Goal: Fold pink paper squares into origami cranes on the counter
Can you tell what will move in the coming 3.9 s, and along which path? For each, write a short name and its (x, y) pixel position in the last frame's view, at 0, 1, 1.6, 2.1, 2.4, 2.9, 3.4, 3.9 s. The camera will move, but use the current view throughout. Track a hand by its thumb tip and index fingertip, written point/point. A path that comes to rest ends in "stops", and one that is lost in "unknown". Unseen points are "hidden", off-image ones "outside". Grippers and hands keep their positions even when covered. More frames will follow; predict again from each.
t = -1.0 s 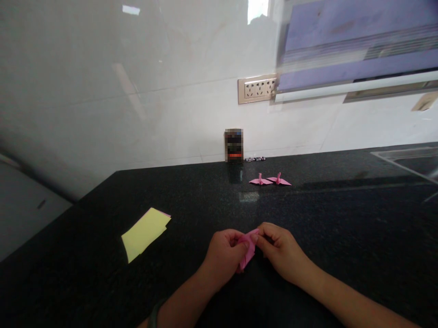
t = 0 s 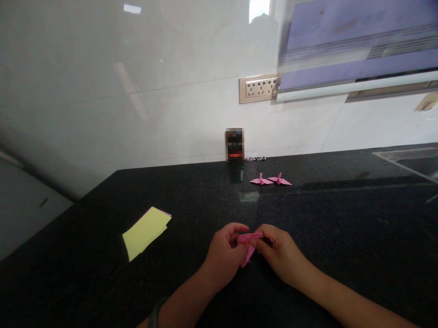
left hand: (250, 244)/(249, 232) (241, 232)/(242, 228) (246, 238)/(249, 239) (242, 232)/(245, 234) (245, 237)/(245, 232) (244, 238)/(245, 238) (242, 228)/(247, 239) (246, 232)/(252, 240)
right hand: (256, 239)/(254, 247) (247, 245)/(243, 243) (249, 239)/(251, 247) (251, 234)/(252, 245) (251, 233)/(252, 244) (246, 237)/(247, 244) (247, 239)/(248, 245) (248, 238)/(250, 247)

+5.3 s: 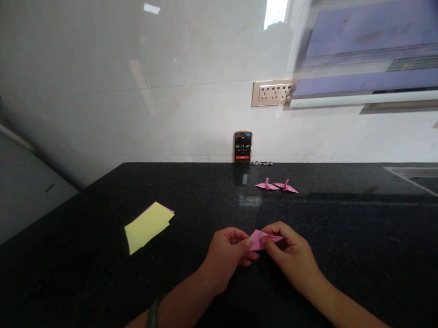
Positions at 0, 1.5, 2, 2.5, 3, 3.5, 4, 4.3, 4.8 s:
partly folded pink origami paper: (260, 240) (258, 255) (256, 254) (256, 254) (257, 255) stops
left hand: (255, 239)/(251, 242) (258, 241)/(261, 239) (255, 237)/(258, 247) (257, 238)/(257, 251) (258, 239)/(259, 252) stops
right hand: (266, 238)/(263, 237) (264, 237)/(256, 235) (263, 237)/(256, 240) (265, 238)/(262, 244) (267, 236)/(263, 247) (264, 238)/(260, 245) (261, 239)/(261, 250) (258, 241)/(257, 246) (260, 240)/(258, 250)

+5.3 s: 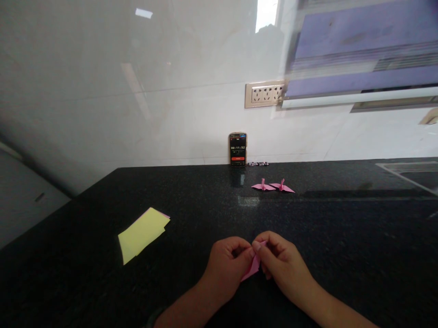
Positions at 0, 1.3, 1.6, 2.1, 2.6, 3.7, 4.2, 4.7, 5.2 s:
partly folded pink origami paper: (254, 261) (254, 249) (255, 250) (257, 247) (250, 240) (246, 244) (252, 242) (252, 245) (254, 240)
left hand: (255, 248)/(255, 259) (253, 246)/(246, 232) (255, 247)/(248, 236) (252, 241)/(261, 247) (246, 238)/(250, 236) (243, 234)/(247, 246) (250, 243)/(252, 246) (247, 239)/(251, 254) (245, 236)/(250, 242)
right hand: (254, 243)/(254, 251) (254, 240)/(256, 247) (256, 243)/(256, 252) (259, 237)/(258, 246) (255, 239)/(257, 251) (248, 251)/(253, 267) (252, 244)/(253, 255) (254, 244)/(256, 257) (259, 235)/(253, 247)

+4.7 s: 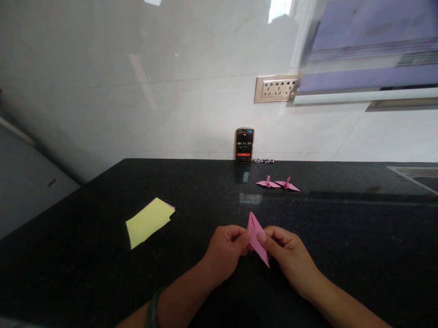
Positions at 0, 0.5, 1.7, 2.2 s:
left hand: (253, 232)/(256, 247) (250, 229)/(255, 235) (260, 245)/(264, 236) (252, 235)/(259, 239)
right hand: (259, 237)/(261, 249) (264, 228)/(258, 240) (267, 227)/(264, 241) (263, 242)/(269, 214)

